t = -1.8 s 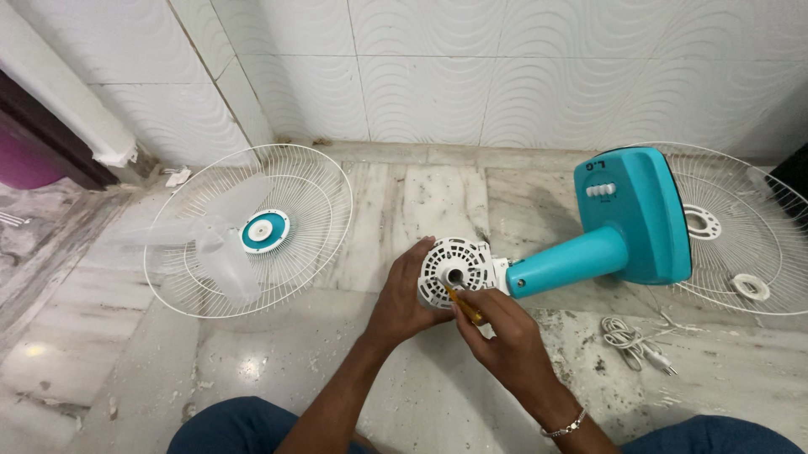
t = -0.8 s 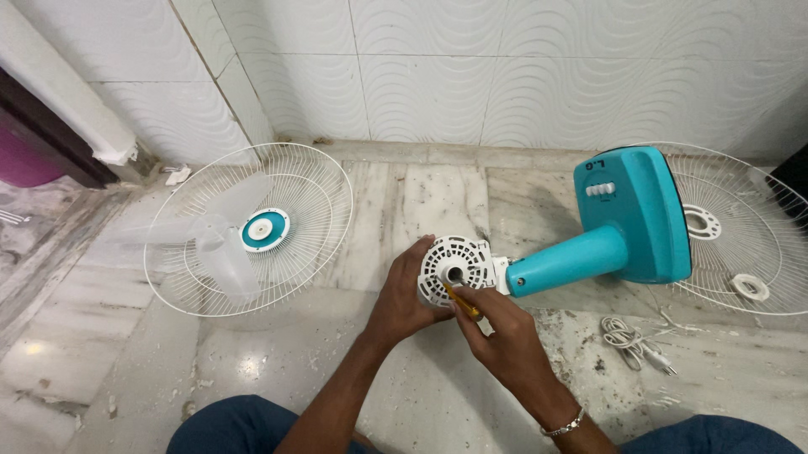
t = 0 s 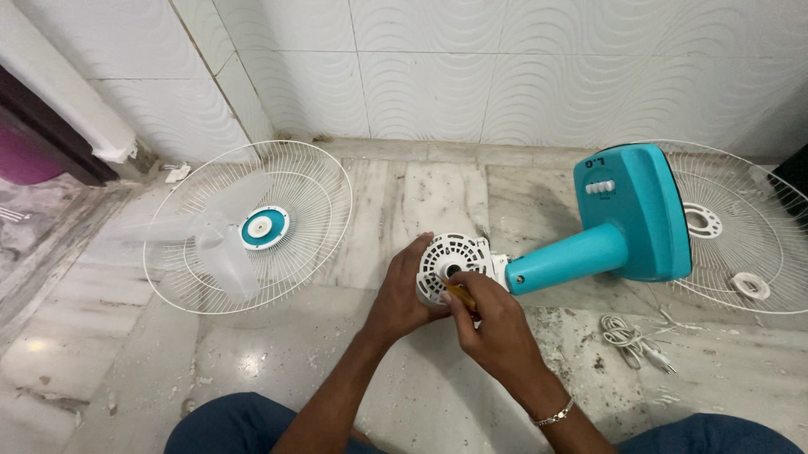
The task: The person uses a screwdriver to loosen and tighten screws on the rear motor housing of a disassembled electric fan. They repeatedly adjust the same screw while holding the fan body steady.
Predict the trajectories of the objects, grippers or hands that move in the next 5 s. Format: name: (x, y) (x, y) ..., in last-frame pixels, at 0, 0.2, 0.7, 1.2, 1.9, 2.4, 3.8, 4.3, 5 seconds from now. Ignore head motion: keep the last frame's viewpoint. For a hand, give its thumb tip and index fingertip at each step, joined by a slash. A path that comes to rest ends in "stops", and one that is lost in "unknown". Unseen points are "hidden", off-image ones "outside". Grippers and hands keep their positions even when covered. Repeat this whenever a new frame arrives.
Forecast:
yellow-handled screwdriver: (460, 294) (461, 290) (459, 282) (457, 291) (491, 283) (471, 294) hidden (461, 271) (464, 290)
right hand: (447, 299)/(451, 279) (452, 293)/(462, 276) (463, 302)/(444, 287) (462, 298)/(452, 277) (487, 289)/(498, 275) (460, 300)/(467, 284) (462, 299)/(455, 290) (484, 290)/(452, 269) (464, 301)/(467, 283)

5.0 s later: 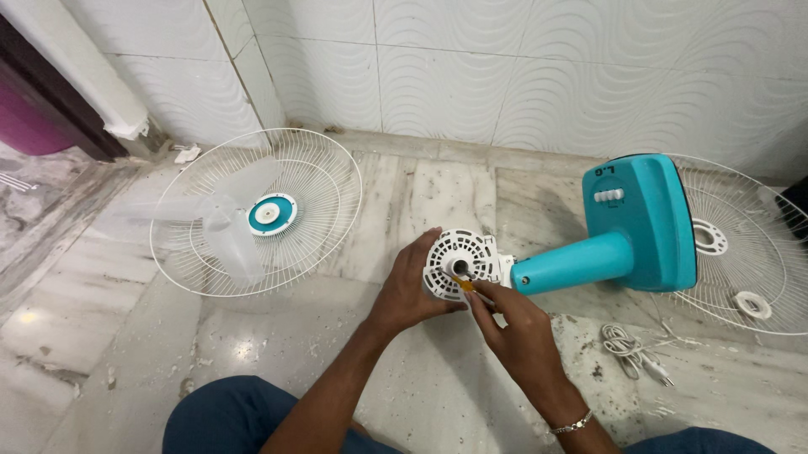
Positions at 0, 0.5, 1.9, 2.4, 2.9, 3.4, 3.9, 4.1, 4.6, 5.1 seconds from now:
yellow-handled screwdriver: (472, 290) (471, 291) (466, 277) (492, 294) (499, 295) (494, 250) (512, 266) (512, 267) (509, 271) (516, 273)
right hand: (472, 301)/(475, 283) (469, 305)/(475, 287) (488, 291)/(465, 273) (484, 301)/(490, 287) (484, 301)/(487, 286) (485, 258)/(486, 243) (505, 273)/(505, 258) (505, 273)/(505, 260) (500, 278)/(500, 265) (508, 279)/(508, 265)

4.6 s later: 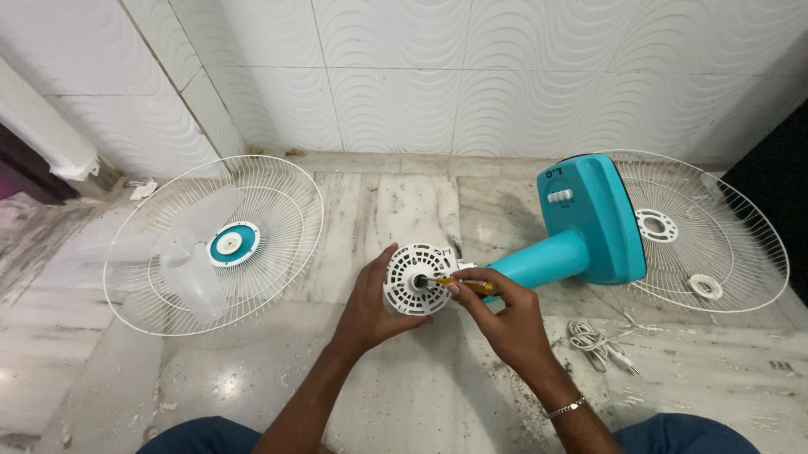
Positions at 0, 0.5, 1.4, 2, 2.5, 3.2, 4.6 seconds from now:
yellow-handled screwdriver: (462, 284) (469, 286) (441, 310) (437, 306) (425, 309) (436, 307) (418, 323)
right hand: (454, 292)/(454, 278) (461, 292)/(461, 278) (432, 320)/(436, 299) (430, 313)/(436, 297) (423, 318)/(417, 299) (424, 315)/(430, 295) (430, 335)/(406, 313)

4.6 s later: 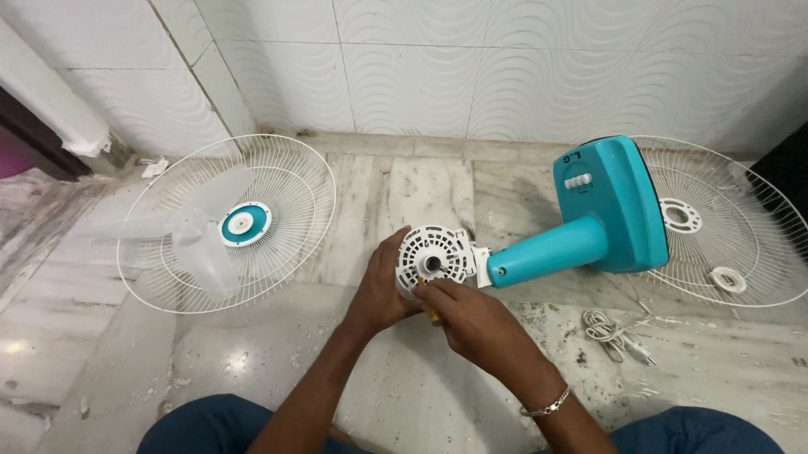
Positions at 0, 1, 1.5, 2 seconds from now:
yellow-handled screwdriver: (428, 301) (444, 290) (439, 288) (443, 282)
right hand: (440, 314)/(416, 292) (431, 294)/(436, 273) (427, 294)/(429, 272) (436, 292)/(427, 278)

